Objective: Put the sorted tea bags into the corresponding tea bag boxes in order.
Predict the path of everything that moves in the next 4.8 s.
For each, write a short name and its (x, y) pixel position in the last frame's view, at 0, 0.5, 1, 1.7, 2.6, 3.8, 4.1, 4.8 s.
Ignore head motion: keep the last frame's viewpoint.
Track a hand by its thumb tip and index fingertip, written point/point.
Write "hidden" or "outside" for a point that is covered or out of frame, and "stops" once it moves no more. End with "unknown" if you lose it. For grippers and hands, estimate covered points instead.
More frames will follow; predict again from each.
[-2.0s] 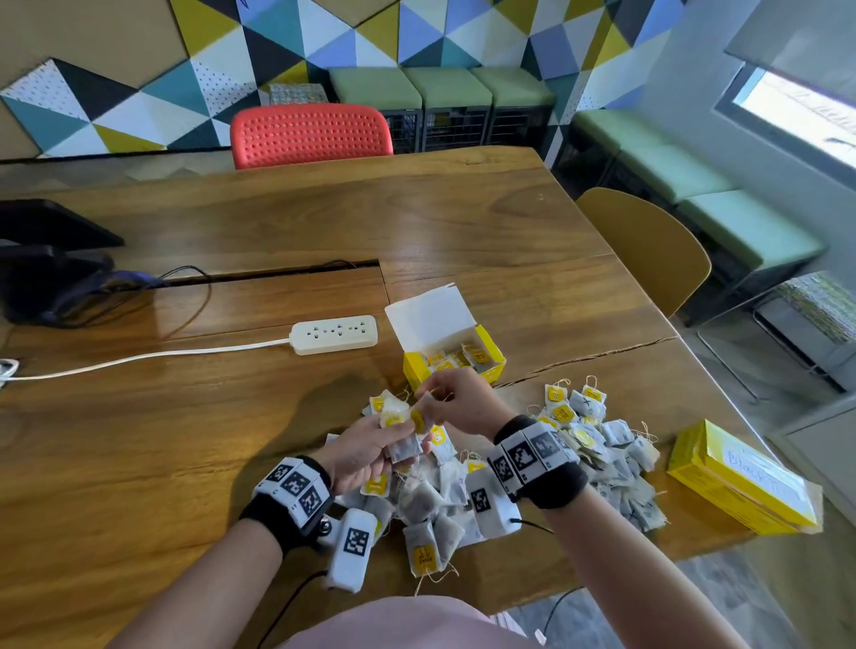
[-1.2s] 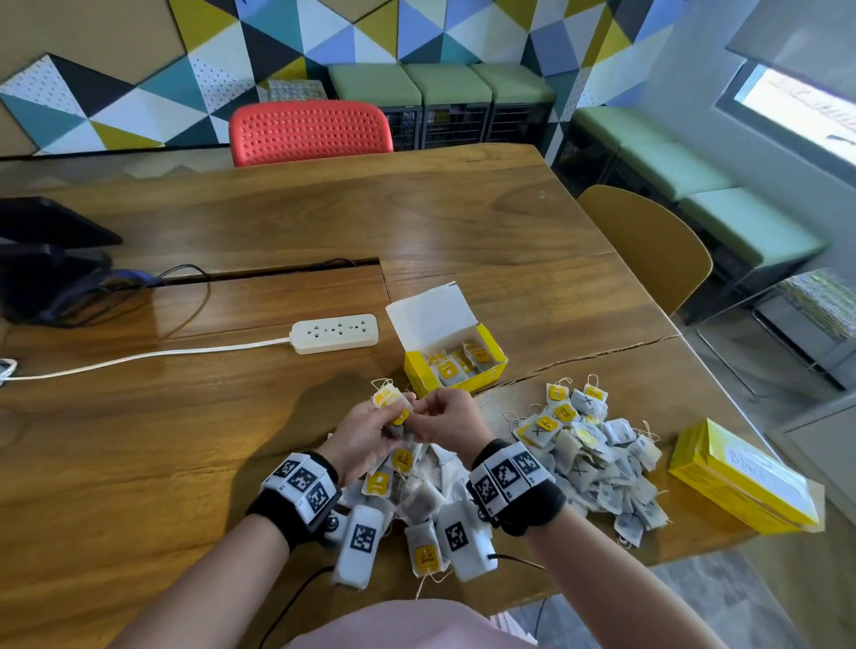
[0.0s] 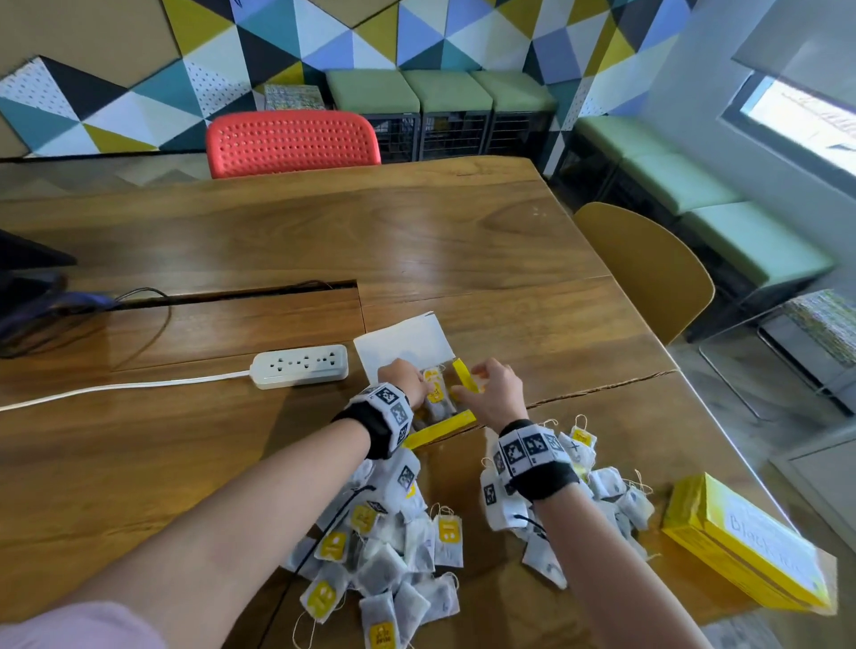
small stack of yellow-tagged tea bags: hidden hidden hidden hidden (361, 523) (378, 485) (368, 467) (368, 468)
left hand: (431, 377)/(425, 393) (431, 381)/(417, 387) (429, 401)/(433, 401) (397, 466)/(405, 455) (360, 544)/(359, 517) (382, 488)/(384, 468) (382, 501)/(387, 457) (349, 441)/(364, 441)
right hand: (455, 386)/(474, 374) (462, 393)/(468, 379) (461, 401)/(473, 377) (447, 455)/(444, 450) (425, 512)/(435, 503) (382, 495)/(391, 477) (381, 485)/(387, 478) (386, 475)/(385, 457)

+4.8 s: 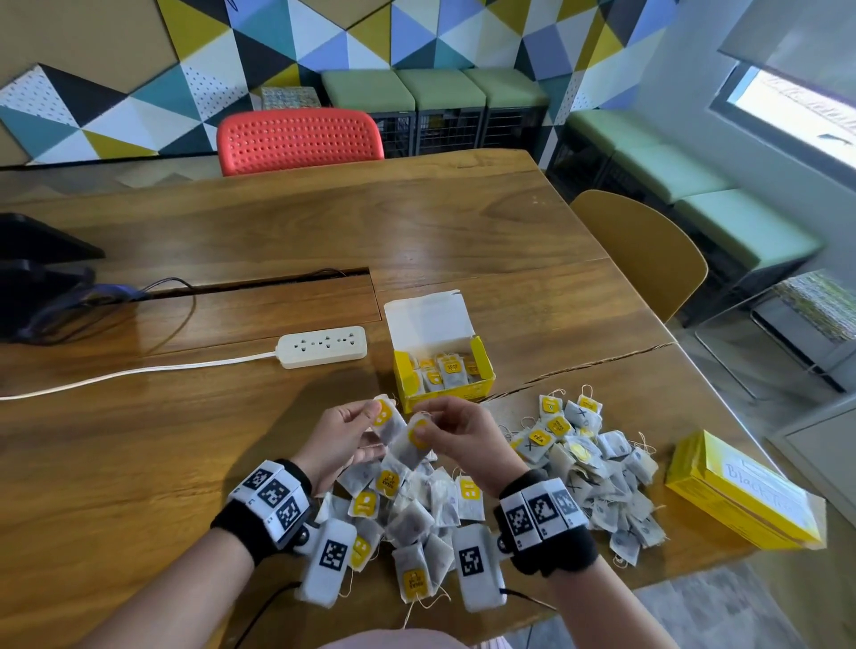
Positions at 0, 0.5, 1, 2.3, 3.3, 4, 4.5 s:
small stack of yellow-tagged tea bags: (397, 428) (400, 421) (392, 415) (351, 434) (349, 426) (450, 362) (417, 365)
left hand: (377, 406)/(390, 407) (400, 424)/(407, 421) (402, 411)/(423, 415) (320, 395)/(347, 398) (351, 402)/(371, 405) (417, 356)/(394, 343) (392, 370)/(382, 356)
right hand: (415, 432)/(414, 415) (397, 438)/(429, 397) (395, 434)/(401, 436) (362, 442)/(369, 450) (353, 438)/(367, 439) (444, 374)/(456, 367) (417, 365)/(427, 369)

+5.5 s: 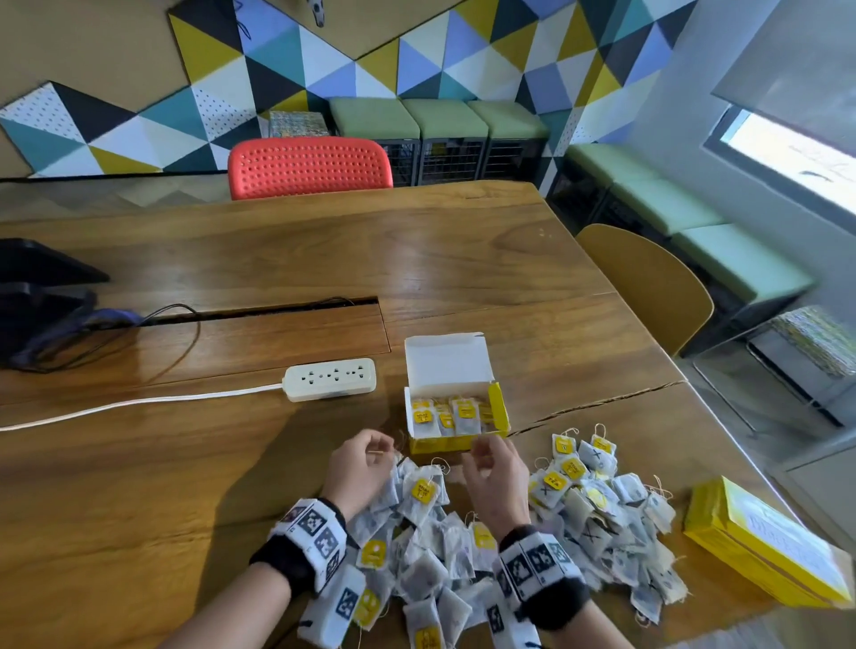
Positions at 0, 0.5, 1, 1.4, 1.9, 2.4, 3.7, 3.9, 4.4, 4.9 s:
small stack of yellow-tagged tea bags: hidden (386, 479) (363, 479) (370, 488) (376, 496) (383, 491) (397, 483) (399, 484) (383, 485) (353, 482)
left hand: (390, 450)/(394, 444) (384, 495)/(401, 470) (368, 488)/(367, 461) (384, 508)/(371, 469) (385, 507)/(380, 480) (380, 477)/(388, 487) (388, 470)/(399, 476) (382, 468)/(397, 477) (385, 487)/(390, 484) (362, 484)/(369, 480)
right hand: (467, 454)/(469, 446) (407, 491)/(431, 464) (426, 482)/(433, 470) (428, 482)/(424, 476) (427, 497)/(426, 483) (418, 490)/(426, 481) (407, 495)/(413, 496) (408, 498)/(417, 497) (396, 508)/(401, 501) (422, 492)/(433, 470)

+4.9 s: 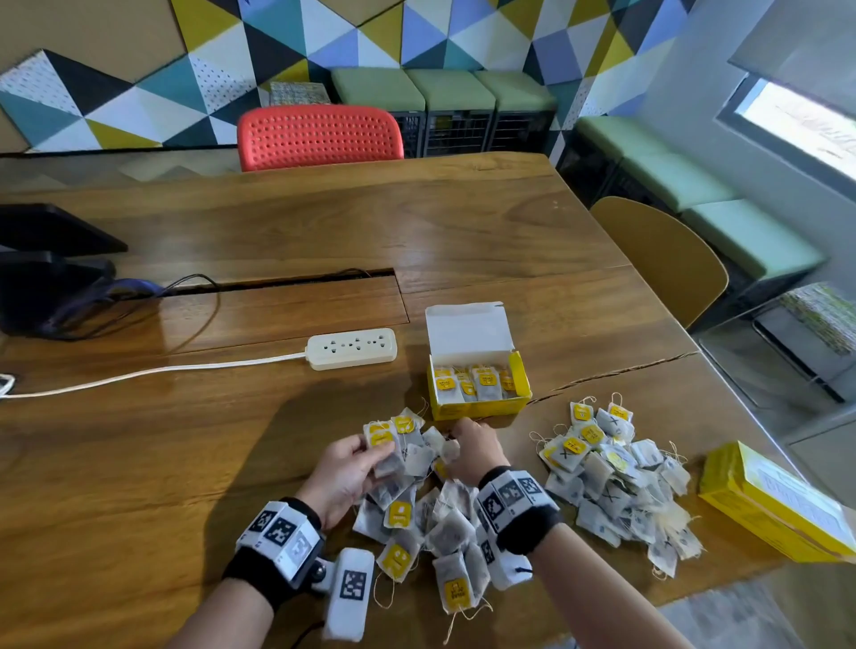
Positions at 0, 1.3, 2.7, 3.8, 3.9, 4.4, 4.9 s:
small stack of yellow-tagged tea bags: (383, 444) (399, 442) (374, 430) (404, 435) (405, 435) (404, 438) (469, 384)
left hand: (392, 446)/(397, 443) (395, 436)/(409, 431) (369, 428)/(379, 425) (383, 424)/(402, 425) (387, 423)/(407, 427) (397, 432)/(413, 433) (434, 409)/(437, 399)
right hand: (447, 456)/(456, 436) (404, 458)/(409, 448) (443, 459)/(455, 461) (404, 448)/(423, 442) (404, 446)/(424, 440) (403, 445)/(418, 427) (463, 393)/(476, 385)

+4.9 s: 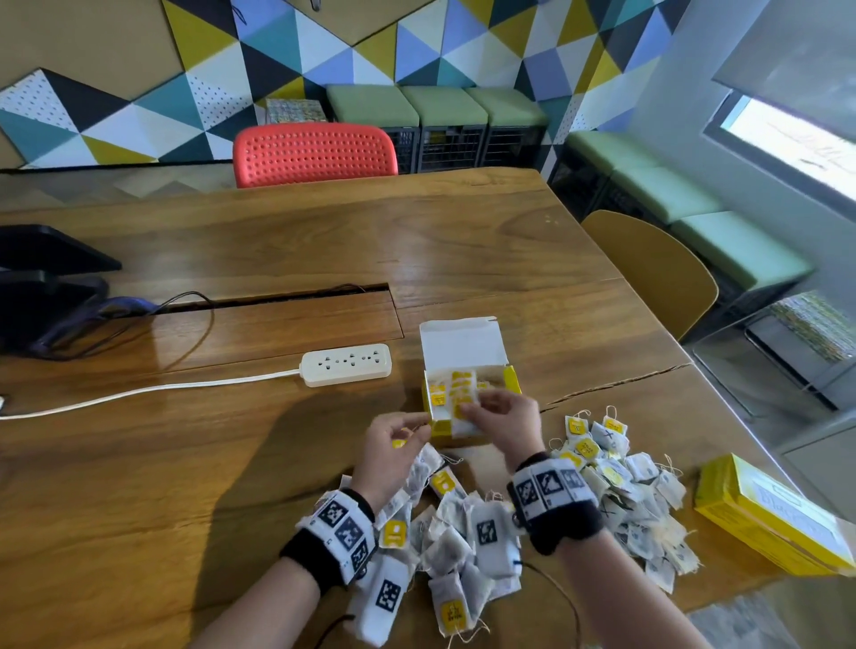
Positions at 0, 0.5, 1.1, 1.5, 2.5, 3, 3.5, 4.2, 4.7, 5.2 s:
small stack of yellow-tagged tea bags: hidden hidden hidden hidden hidden (369, 504) (369, 499) (386, 503) (379, 485) (399, 500)
left hand: (428, 426)/(431, 416) (435, 419)/(434, 405) (436, 420)/(435, 404) (434, 419)/(432, 401) (393, 500)/(411, 478) (382, 471)/(386, 462) (389, 509)/(398, 488) (388, 506)/(385, 516) (377, 490)/(388, 486) (396, 488)/(410, 501)
right hand: (457, 409)/(470, 401) (469, 382)/(472, 400) (465, 406)/(460, 374) (466, 386)/(461, 372) (456, 520)/(446, 497) (438, 484)/(438, 478) (409, 484)/(406, 495) (428, 504)/(433, 472) (419, 510)/(400, 493) (400, 496)/(408, 470)

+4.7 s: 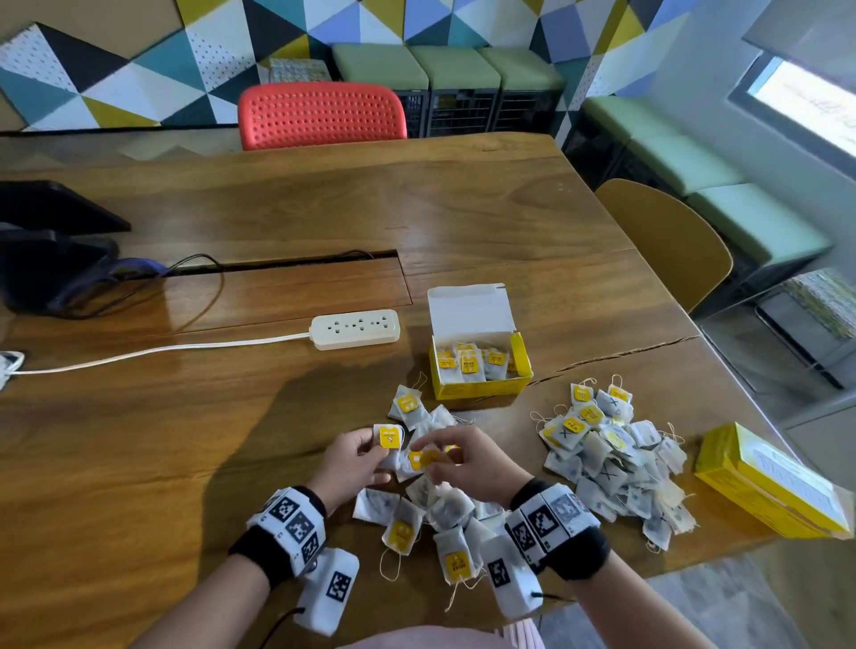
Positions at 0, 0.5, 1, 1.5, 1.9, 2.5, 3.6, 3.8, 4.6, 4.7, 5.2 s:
small stack of yellow-tagged tea bags: (388, 443) (407, 457) (378, 439) (364, 431) (398, 441) (417, 403) (507, 354) (505, 357) (504, 366) (506, 365) (485, 364)
left hand: (386, 448)/(396, 444) (405, 445)/(417, 459) (384, 448)/(392, 439) (369, 436)/(376, 432) (395, 426)/(408, 440) (428, 417)/(430, 423) (511, 356)/(492, 362) (510, 354)/(490, 354) (504, 371)/(497, 374) (501, 368)/(497, 369) (495, 507)/(488, 473)
right hand: (427, 466)/(409, 450) (408, 453)/(416, 429) (425, 454)/(423, 438) (416, 459)/(410, 455) (399, 434)/(408, 421) (422, 407)/(428, 394) (523, 364)/(530, 358) (525, 363)/(530, 358) (525, 367)/(531, 361) (524, 366)/(529, 361) (521, 468)/(519, 460)

